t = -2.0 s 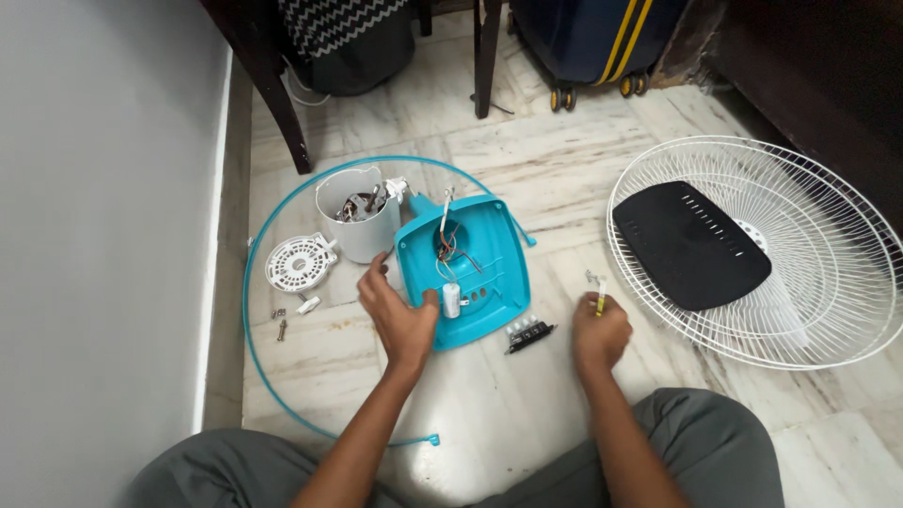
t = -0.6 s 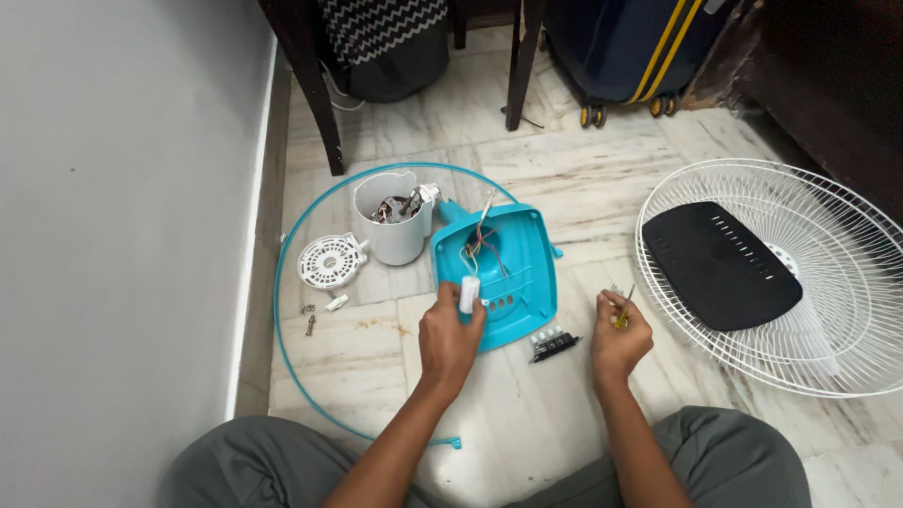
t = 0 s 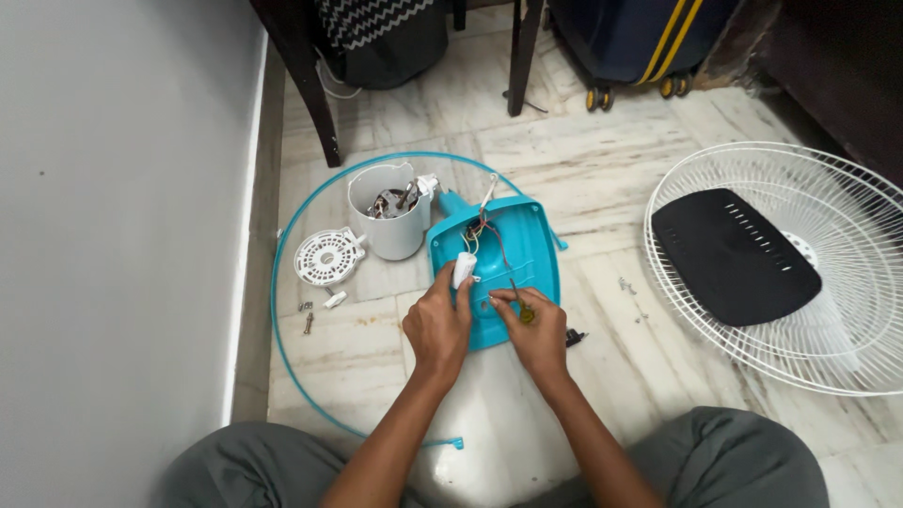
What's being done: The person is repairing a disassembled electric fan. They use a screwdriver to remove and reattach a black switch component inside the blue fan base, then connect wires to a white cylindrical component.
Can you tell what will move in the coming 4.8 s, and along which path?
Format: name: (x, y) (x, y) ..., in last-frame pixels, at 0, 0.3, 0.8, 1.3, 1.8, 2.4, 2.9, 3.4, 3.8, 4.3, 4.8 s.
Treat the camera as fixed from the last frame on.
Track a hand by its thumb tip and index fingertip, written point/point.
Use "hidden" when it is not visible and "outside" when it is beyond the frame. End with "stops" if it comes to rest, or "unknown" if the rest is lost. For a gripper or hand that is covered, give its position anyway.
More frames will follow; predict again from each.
yellow-handled screwdriver: (523, 308) (515, 296) (510, 290) (511, 284) (508, 286) (505, 284) (499, 284) (510, 286) (509, 286) (507, 286) (513, 292)
right hand: (494, 301)/(495, 293) (486, 287)/(489, 279) (482, 280)/(485, 274) (481, 277)/(482, 274) (481, 275)/(485, 273) (483, 274)/(487, 272) (485, 278)/(488, 273) (485, 274)/(485, 271) (485, 273)/(487, 271) (484, 276)/(485, 273) (499, 291)/(514, 279)

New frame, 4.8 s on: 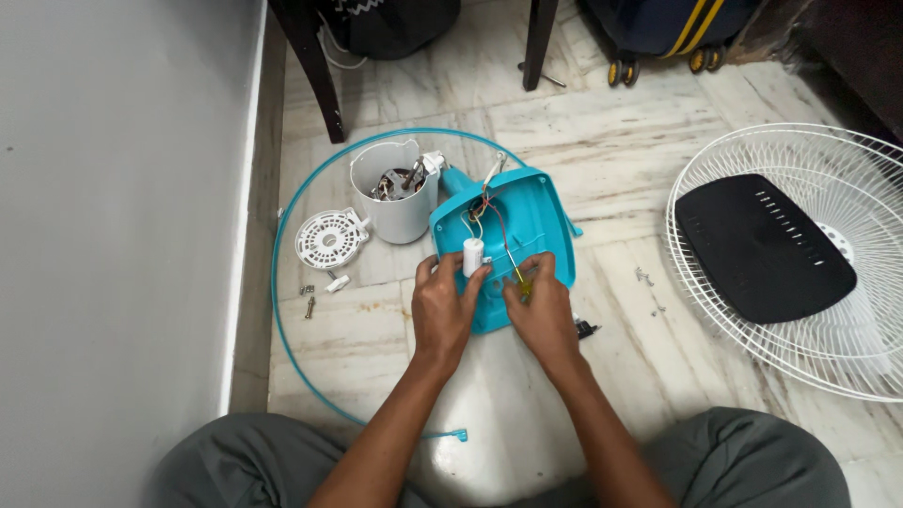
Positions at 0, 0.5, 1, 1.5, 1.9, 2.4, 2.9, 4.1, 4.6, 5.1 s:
right hand: (507, 281)/(524, 268) (516, 299)/(515, 275) (515, 298)/(516, 278) (516, 293)/(518, 277) (514, 294)/(516, 279) (511, 295)/(516, 282) (514, 293)/(517, 283) (509, 292)/(518, 281) (506, 297)/(520, 281) (512, 284)/(520, 296)

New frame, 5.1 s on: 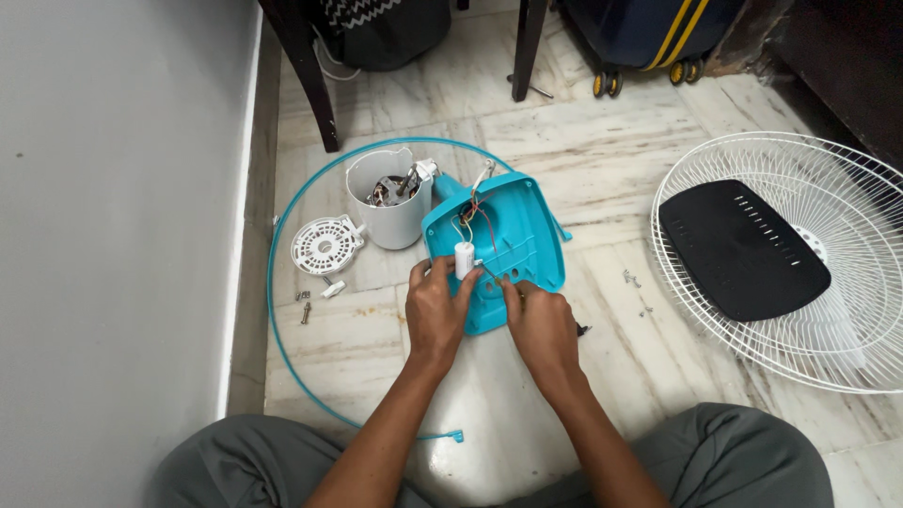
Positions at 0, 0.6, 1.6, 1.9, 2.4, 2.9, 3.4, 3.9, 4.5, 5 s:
left hand: (479, 273)/(457, 264) (458, 265)/(446, 238) (443, 279)/(423, 231) (442, 283)/(422, 233) (442, 281)/(426, 227) stops
right hand: (504, 284)/(512, 296) (504, 295)/(512, 281) (500, 287)/(509, 280) (505, 278)/(512, 290) (497, 286)/(509, 285) (506, 277)/(500, 292) (496, 277)/(503, 289) (502, 277)/(495, 288) (497, 279)/(499, 287) (495, 281)/(503, 278)

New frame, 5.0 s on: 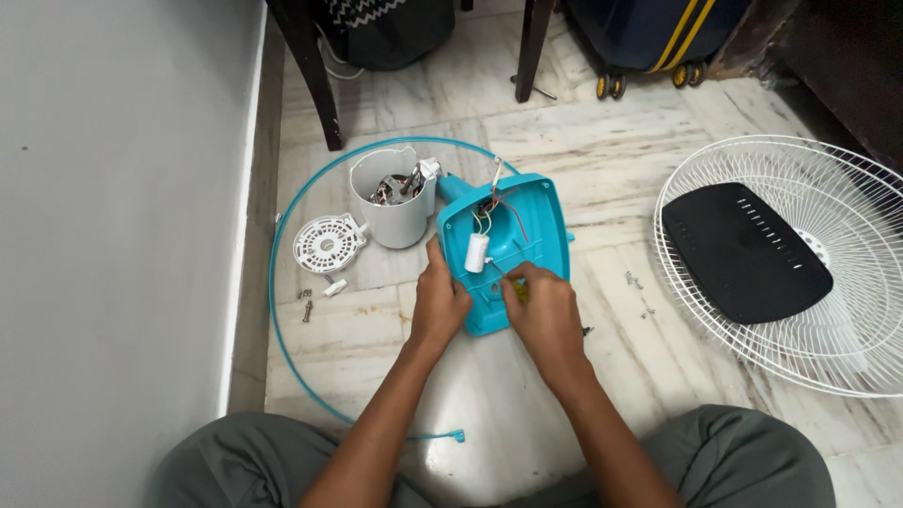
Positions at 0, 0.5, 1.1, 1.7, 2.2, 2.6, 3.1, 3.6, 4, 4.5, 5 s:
yellow-handled screwdriver: (515, 286) (513, 282) (516, 284) (518, 281) (507, 277) (607, 314) (594, 320) (592, 325) (585, 303) (567, 292) (563, 290)
black push-button switch: (586, 330) (586, 330) (586, 330) (586, 330) (586, 330) (586, 330) (577, 343) (558, 346) (538, 310) (525, 292) (524, 288)
left hand: (452, 278)/(438, 227) (453, 278)/(439, 230) (452, 279)/(438, 228) (453, 280)/(440, 231) (452, 280)/(442, 229) (460, 277)/(441, 227) (497, 311)/(487, 307) (528, 357)/(524, 336) (505, 322)/(501, 313) (496, 309)/(495, 304) (493, 305)/(488, 296)
right hand: (502, 280)/(510, 277) (504, 283)/(508, 280) (506, 285)/(511, 277) (501, 276)/(510, 274) (504, 280)/(508, 284) (597, 317)/(604, 313) (588, 341)/(584, 319) (574, 342)/(575, 328) (557, 304)/(557, 291) (544, 290)/(546, 276) (542, 286)/(546, 274)

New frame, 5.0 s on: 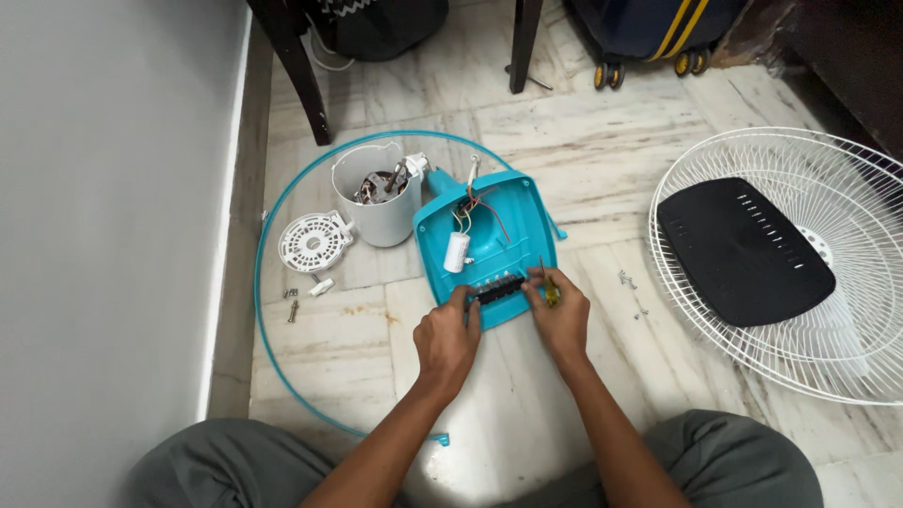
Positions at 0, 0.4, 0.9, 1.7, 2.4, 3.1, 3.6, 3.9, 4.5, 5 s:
yellow-handled screwdriver: (547, 289) (545, 292) (551, 291) (546, 292) (637, 311) (652, 323) (550, 307) (551, 304) stops
black push-button switch: (499, 289) (500, 288) (498, 287) (496, 286) (496, 292) (484, 299) (481, 301) (487, 301) (492, 290) (491, 290)
left hand: (474, 304)/(469, 294) (477, 306)/(469, 296) (478, 307)/(468, 302) (474, 304)/(467, 294) (474, 306)/(467, 295) (466, 310)/(462, 297) (460, 312)/(455, 311) (479, 319)/(460, 299) (483, 307)/(474, 276) (486, 300)/(462, 245)
right hand: (526, 285)/(531, 272) (524, 285)/(528, 269) (522, 284)/(528, 267) (521, 283)/(525, 270) (621, 315)/(627, 306) (631, 323)/(635, 323) (521, 299)/(526, 291) (521, 294)/(525, 285) (519, 289)/(524, 279) (516, 292)/(516, 281)

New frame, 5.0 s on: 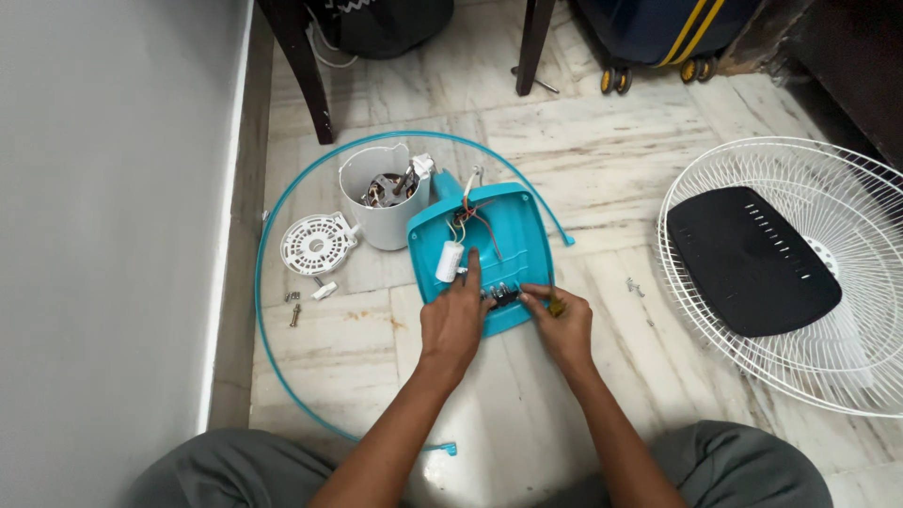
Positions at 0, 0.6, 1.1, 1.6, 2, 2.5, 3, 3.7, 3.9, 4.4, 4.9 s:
left hand: (493, 305)/(469, 249) (473, 308)/(485, 286) (473, 306)/(485, 278) (473, 311)/(486, 297) (477, 310)/(491, 290) (477, 312)/(489, 298) (478, 312)/(489, 294) (477, 313)/(489, 291) (480, 314)/(492, 290) (479, 315)/(496, 286) (482, 333)/(463, 322)

